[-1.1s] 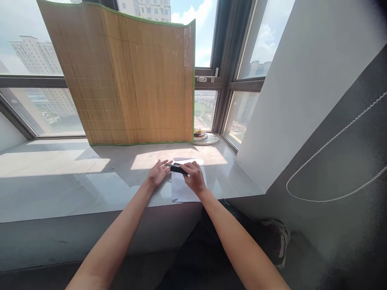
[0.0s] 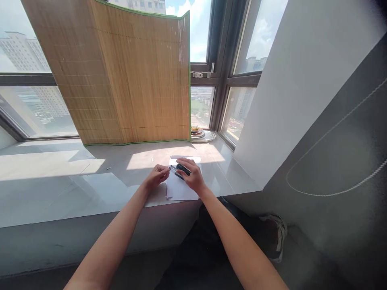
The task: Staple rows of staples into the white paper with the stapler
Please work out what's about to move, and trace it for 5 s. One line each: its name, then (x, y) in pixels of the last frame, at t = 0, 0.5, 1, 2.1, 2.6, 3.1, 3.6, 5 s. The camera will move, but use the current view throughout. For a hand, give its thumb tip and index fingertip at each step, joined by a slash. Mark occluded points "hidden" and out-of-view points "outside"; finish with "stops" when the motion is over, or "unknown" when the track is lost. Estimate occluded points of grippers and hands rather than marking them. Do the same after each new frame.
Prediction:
small strip of staples: (174, 166) (192, 161) (206, 153) stops
left hand: (169, 168)/(166, 177) (156, 158)/(156, 161) (152, 164)/(154, 163) (174, 170)/(175, 169) (177, 174)/(177, 174) (177, 175)/(178, 175) (177, 172)/(177, 172) (179, 179)/(177, 172)
right hand: (177, 172)/(176, 166) (195, 163)/(194, 164) (208, 154)/(207, 154) (185, 176)/(183, 174) (185, 177)/(182, 174) (185, 176)/(183, 173) (187, 175)/(185, 171) (183, 180)/(179, 175)

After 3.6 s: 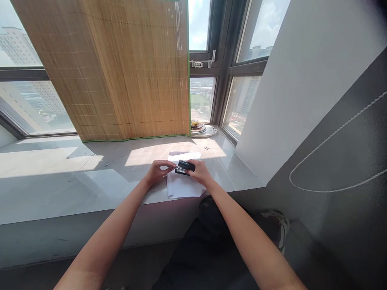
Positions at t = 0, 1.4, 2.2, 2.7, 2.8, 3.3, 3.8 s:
black stapler with orange button: (185, 168) (182, 173) (206, 161) (196, 156) (194, 156) (190, 156) (189, 156)
left hand: (175, 168)/(175, 168) (177, 175)/(175, 169) (185, 177)/(188, 170) (193, 184)/(201, 171) stops
right hand: (185, 171)/(183, 167) (182, 177)/(178, 171) (207, 167)/(202, 160) (204, 163)/(198, 157) (203, 162)/(197, 157) (202, 164)/(195, 159) (203, 165)/(194, 161)

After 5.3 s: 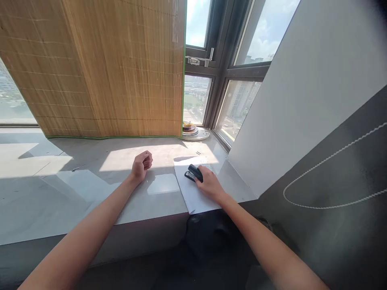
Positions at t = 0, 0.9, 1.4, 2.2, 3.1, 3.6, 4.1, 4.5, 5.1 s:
black stapler with orange button: (195, 173) (159, 178) (159, 178) (175, 181) (180, 181) (175, 181) (168, 172) (178, 175) (175, 183)
white paper: (197, 184) (197, 184) (197, 184) (197, 184) (180, 187) stops
left hand: (151, 156)/(148, 160) (110, 148)/(110, 159) (121, 150)/(117, 159) (163, 169)/(169, 168) (161, 164)/(166, 167) (155, 157)/(163, 160) (153, 156)/(166, 161) (158, 161)/(161, 156) (159, 162)/(165, 158)
right hand: (195, 178)/(195, 175) (154, 162)/(156, 153) (163, 163)/(168, 153) (179, 185)/(177, 180) (190, 174)/(188, 175) (176, 180)/(177, 174) (171, 174)/(163, 173) (179, 179)/(176, 172) (165, 167)/(158, 164)

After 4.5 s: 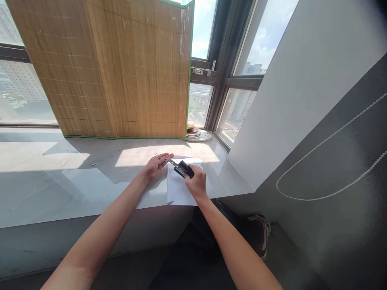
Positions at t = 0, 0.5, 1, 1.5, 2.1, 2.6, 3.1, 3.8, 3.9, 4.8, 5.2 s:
black stapler with orange button: (184, 170) (181, 178) (181, 178) (181, 178) (181, 178) (181, 175) (182, 174) (183, 173) (184, 173) (193, 171) (215, 170)
left hand: (168, 158)/(169, 154) (170, 158)/(174, 155) (173, 158)/(175, 156) (153, 156)/(154, 158) (157, 161)/(160, 163) (165, 158)/(165, 154) (176, 172)/(176, 172) (176, 175)/(176, 173) (178, 175)/(176, 174) (181, 171)/(180, 166) (174, 167)/(173, 163)
right hand: (186, 173)/(184, 167) (174, 163)/(168, 160) (173, 161)/(167, 163) (212, 155)/(210, 155) (215, 158)/(212, 156) (184, 164)/(186, 166) (185, 178)/(183, 173) (186, 176)/(184, 171) (187, 173)/(186, 169) (198, 170)/(196, 165) (218, 168)/(217, 164)

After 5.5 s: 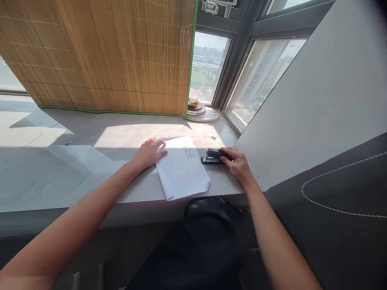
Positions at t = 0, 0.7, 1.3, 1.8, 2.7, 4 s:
black stapler with orange button: (216, 156) (216, 165) (221, 169) (224, 179) (218, 171) (198, 156)
left hand: (166, 151)/(165, 146) (181, 169)/(185, 164) (189, 187)/(199, 184) (187, 196)/(208, 190) (190, 198)/(205, 185) (190, 192)/(199, 173)
right hand: (219, 156)/(216, 150) (223, 164)/(218, 158) (224, 168)/(219, 161) (228, 171)/(222, 167) (220, 170)/(215, 164) (199, 158)/(190, 150)

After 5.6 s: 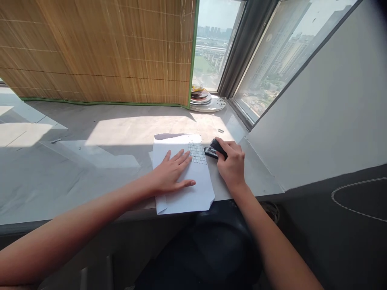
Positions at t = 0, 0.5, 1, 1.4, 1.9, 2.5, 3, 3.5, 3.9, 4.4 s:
left hand: (197, 183)/(195, 159) (191, 175)/(191, 159) (190, 173)/(194, 158) (191, 172)/(195, 158) (158, 131)/(153, 145) (145, 120)/(142, 141) (121, 114)/(123, 135) (70, 159)/(78, 151) (66, 160)/(77, 151) (111, 159)/(122, 148)
right hand: (221, 151)/(214, 138) (221, 153)/(214, 139) (220, 152)/(217, 137) (227, 145)/(231, 145) (187, 157)/(186, 151) (228, 127)/(224, 127) (176, 133)/(181, 128) (120, 136)/(121, 125) (145, 158)/(136, 153) (173, 145)/(168, 147)

